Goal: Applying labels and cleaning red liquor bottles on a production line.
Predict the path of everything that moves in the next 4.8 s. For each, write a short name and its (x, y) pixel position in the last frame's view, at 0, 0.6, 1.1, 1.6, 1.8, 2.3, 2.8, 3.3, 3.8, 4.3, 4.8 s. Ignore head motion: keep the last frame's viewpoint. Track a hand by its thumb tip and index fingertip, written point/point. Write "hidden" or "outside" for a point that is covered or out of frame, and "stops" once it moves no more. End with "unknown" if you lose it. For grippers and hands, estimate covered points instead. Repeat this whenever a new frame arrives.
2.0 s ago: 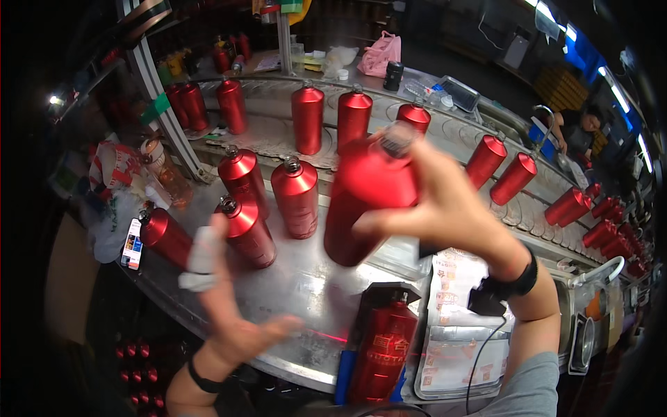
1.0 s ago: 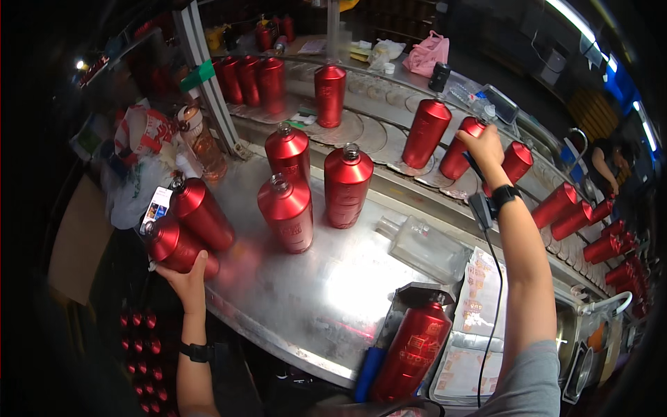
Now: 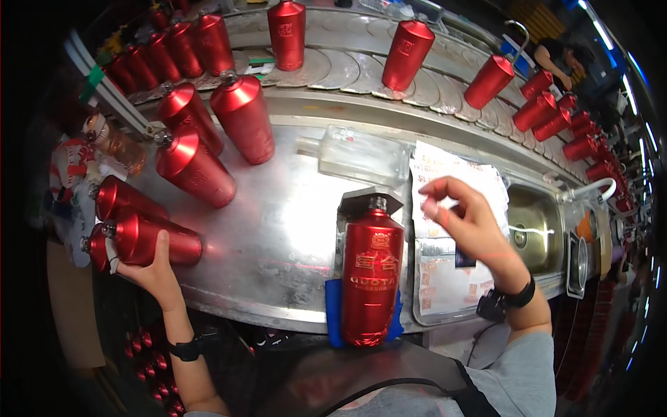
clear decal with gold lettering: (375, 264) (375, 264) (371, 253) (373, 254) (373, 254) stops
left hand: (155, 230)/(111, 234) (261, 280)/(229, 231) (375, 270)/(346, 224) (366, 243)/(342, 206) (367, 245)/(345, 210) (371, 233)/(347, 200) (365, 224)/(351, 200) (367, 223)/(350, 200) (367, 224)/(352, 202) (364, 246)/(344, 213) (358, 245)/(343, 209)
right hand: (427, 211)/(423, 194) (389, 269)/(405, 225) (379, 274)/(399, 224) (379, 255)/(394, 212) (383, 252)/(396, 213) (380, 237)/(387, 213) (384, 223)/(383, 213) (387, 222)/(384, 212) (378, 229)/(384, 212) (379, 250)/(390, 211) (374, 249)/(389, 208)

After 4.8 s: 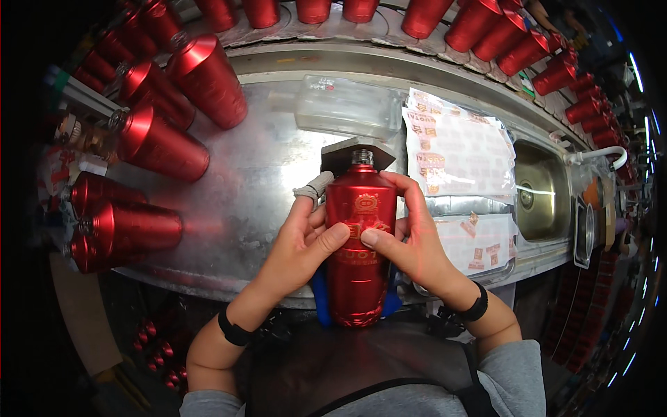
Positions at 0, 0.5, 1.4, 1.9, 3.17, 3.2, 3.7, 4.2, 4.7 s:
dark blue scraper: hidden hidden hidden hidden hidden hidden hidden (428, 258) (403, 255)
left hand: (347, 228)/(330, 177) (350, 233)/(328, 179) (359, 225)/(333, 177) (358, 227)/(330, 173) (346, 252)/(333, 195) (346, 252)/(334, 195) (349, 229)/(332, 184) (334, 225)/(332, 185) (357, 266)/(334, 202)
right hand: (365, 232)/(385, 175) (356, 233)/(384, 179) (375, 234)/(389, 175) (375, 226)/(384, 175) (387, 252)/(395, 190) (387, 252)/(396, 189) (389, 224)/(396, 185) (413, 204)/(401, 192) (392, 266)/(399, 236)

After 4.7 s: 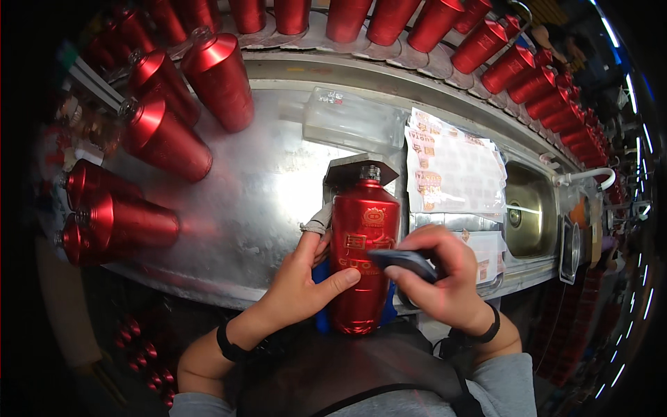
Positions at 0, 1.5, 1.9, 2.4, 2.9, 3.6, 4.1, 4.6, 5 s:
dark blue scraper: (404, 262) (396, 288) (392, 289) (395, 287) (389, 281) (392, 283) (397, 285) (418, 241) (418, 248)
left hand: (357, 273)/(335, 212) (365, 240)/(338, 190) (357, 213)/(344, 187) (367, 222)/(344, 190) (356, 233)/(337, 194) (356, 288)/(351, 245) (382, 275)/(377, 235) (371, 278)/(362, 235) (347, 271)/(343, 226)
right hand: (393, 272)/(401, 244) (382, 253)/(400, 258) (377, 252)/(402, 257) (379, 251)/(403, 256) (369, 241)/(404, 236) (382, 240)/(400, 237) (388, 240)/(395, 227) (431, 222)/(423, 215) (411, 246)/(427, 234)

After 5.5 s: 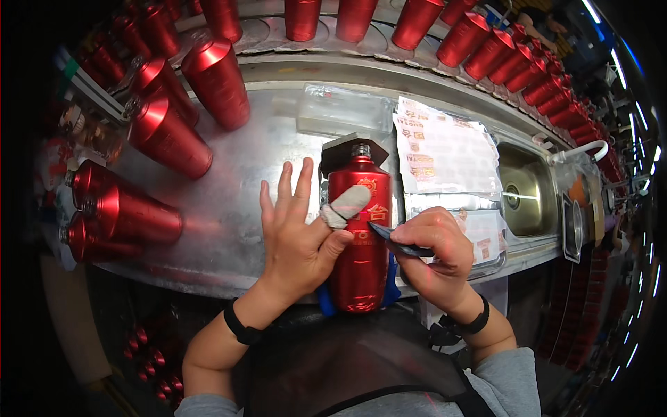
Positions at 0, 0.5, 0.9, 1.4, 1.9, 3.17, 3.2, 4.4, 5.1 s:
dark blue scraper: (401, 242) (405, 233) (398, 225) (399, 231) (396, 222) (403, 218) stops
left hand: (357, 236)/(357, 198) (347, 225)/(345, 188) (367, 192)/(350, 161) (360, 172)/(349, 157) (358, 190)/(344, 159) (354, 192)/(345, 157) (354, 192)/(345, 157) (358, 190)/(349, 158) (369, 177)/(357, 161)
right hand: (400, 248)/(399, 235) (396, 235)/(403, 223) (398, 203)/(400, 186) (389, 193)/(397, 188) (368, 189)/(396, 183) (371, 190)/(388, 178) (371, 190)/(388, 179) (376, 183)/(388, 178) (375, 186)/(389, 176)

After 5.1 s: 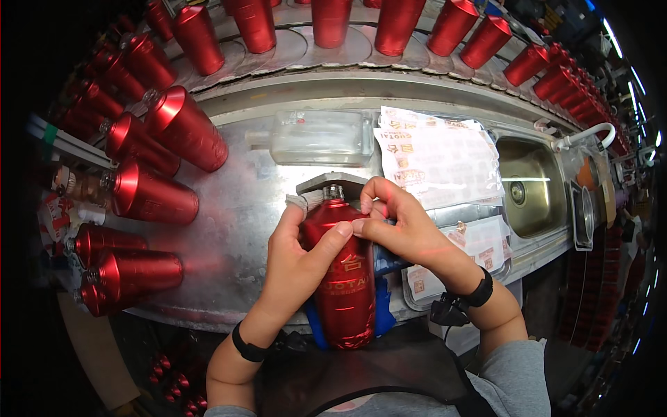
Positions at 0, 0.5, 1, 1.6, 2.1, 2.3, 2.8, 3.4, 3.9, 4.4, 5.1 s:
dark blue scraper: (390, 260) (390, 260) (384, 260) (387, 260) (398, 258) (398, 260) (389, 262) (390, 256) (379, 284) (384, 281) (374, 272)
left hand: (342, 223)/(332, 201) (330, 225)/(325, 195) (336, 234)/(326, 196) (339, 231)/(329, 195) (326, 248)/(315, 196) (307, 247)/(293, 196) (295, 265)/(276, 205) (315, 297)/(294, 213) (289, 277)/(281, 209) (282, 263)/(281, 208) (329, 249)/(318, 212)
right hand: (354, 227)/(368, 212) (353, 228)/(368, 214) (354, 235)/(368, 214) (350, 229)/(369, 214) (353, 233)/(367, 214) (361, 234)/(370, 213) (351, 233)/(369, 214) (364, 250)/(355, 230) (360, 248)/(358, 233) (366, 243)/(362, 231) (361, 235)/(352, 212)

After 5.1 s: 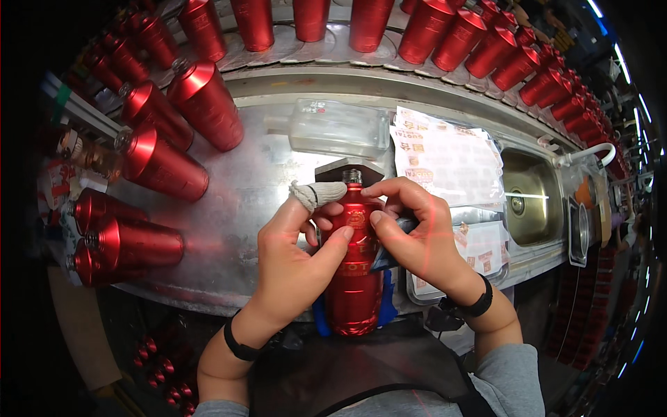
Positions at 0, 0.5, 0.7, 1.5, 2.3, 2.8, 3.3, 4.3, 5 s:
dark blue scraper: (388, 253) (394, 247) (398, 255) (513, 228) (519, 223) (506, 248) (476, 251) (384, 256) (394, 282)
clear decal with gold lettering: (354, 244) (356, 245) (362, 254) (498, 193) (514, 202) (483, 211) (360, 264) (347, 244) (351, 240)
left hand: (345, 228)/(338, 191) (347, 227)/(346, 191) (349, 239)/(350, 199) (319, 241)/(307, 201) (290, 224)/(283, 200) (306, 228)/(297, 198) (317, 241)/(309, 203) (328, 244)/(313, 200) (341, 242)/(317, 197)
right hand: (378, 216)/(370, 194) (373, 234)/(365, 208) (372, 246)/(371, 235) (517, 194)/(514, 193) (521, 203)/(522, 206) (500, 215)/(502, 216) (387, 253)/(392, 249) (365, 218)/(369, 215) (362, 242)/(385, 198)

